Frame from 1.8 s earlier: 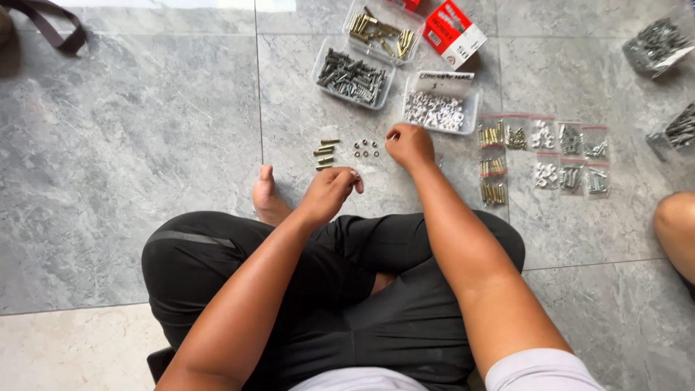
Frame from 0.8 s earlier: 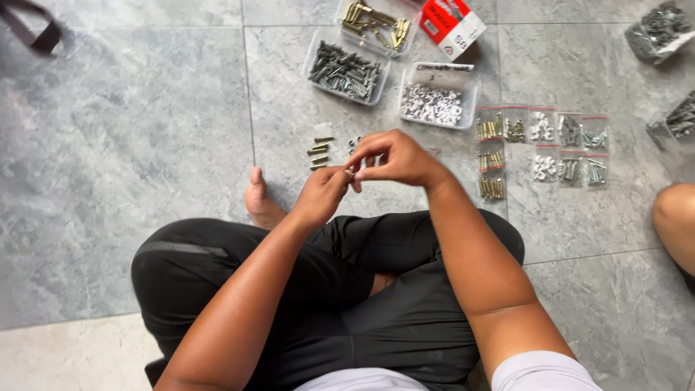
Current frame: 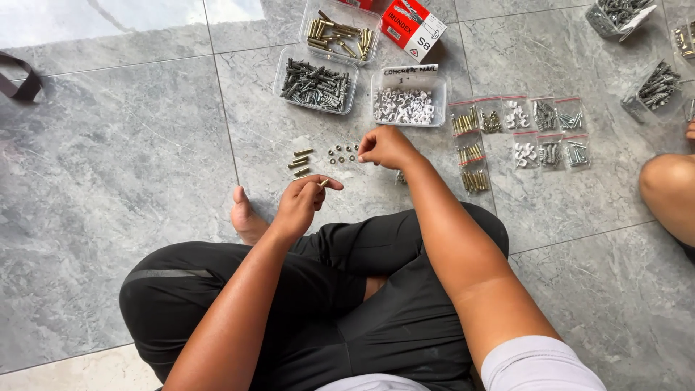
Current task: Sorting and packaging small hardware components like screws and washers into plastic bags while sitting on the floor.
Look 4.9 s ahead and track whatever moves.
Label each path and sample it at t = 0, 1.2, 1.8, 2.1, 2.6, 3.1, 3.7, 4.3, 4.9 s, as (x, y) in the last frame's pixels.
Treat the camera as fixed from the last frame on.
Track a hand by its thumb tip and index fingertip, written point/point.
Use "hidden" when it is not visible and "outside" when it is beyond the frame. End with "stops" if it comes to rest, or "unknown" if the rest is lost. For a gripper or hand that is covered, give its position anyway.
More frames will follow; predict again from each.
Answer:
brass bolt: (324, 182) (324, 183) (329, 178) (330, 181) (329, 168) (359, 142) (338, 186) (322, 200) (310, 197)
left hand: (320, 188)/(339, 189) (321, 187)/(340, 181) (323, 184)/(339, 180) (325, 180)/(332, 200) (320, 176)/(338, 188) (322, 185)/(329, 181) (330, 234)/(330, 232) (327, 242)/(323, 245) (323, 242)/(325, 238)
right hand: (363, 162)/(364, 158) (372, 159)/(370, 159) (340, 175)/(332, 163) (332, 190)/(329, 179) (337, 169)/(339, 161) (361, 146)/(358, 137) (343, 191)/(340, 185) (324, 202)/(326, 198) (327, 209)/(324, 210)

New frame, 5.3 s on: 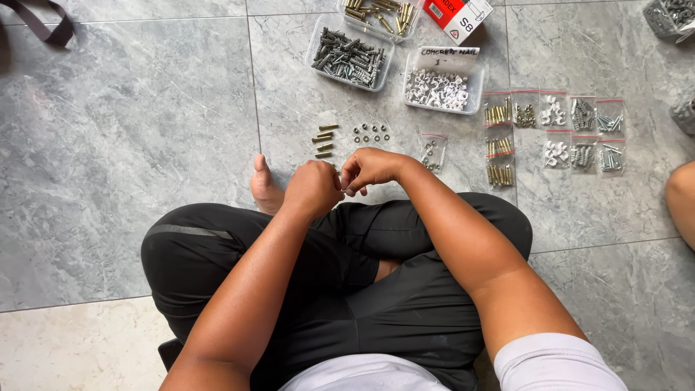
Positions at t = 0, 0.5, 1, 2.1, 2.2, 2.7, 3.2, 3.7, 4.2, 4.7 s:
brass bolt: hidden hidden hidden outside outside (360, 137) (352, 145) (346, 145) stops
left hand: (337, 194)/(335, 193) (355, 208)/(343, 198) (356, 207)/(347, 195) (367, 206)/(363, 191) (368, 202)/(363, 188) (342, 143)/(362, 147) (352, 145)/(351, 158) (345, 143)/(346, 154) stops
right hand: (353, 196)/(346, 191) (347, 120)/(346, 117) (339, 116)/(337, 113) outside outside/(383, 1) (363, 141)/(364, 133) (360, 143)/(355, 148) (352, 150)/(351, 142) stops

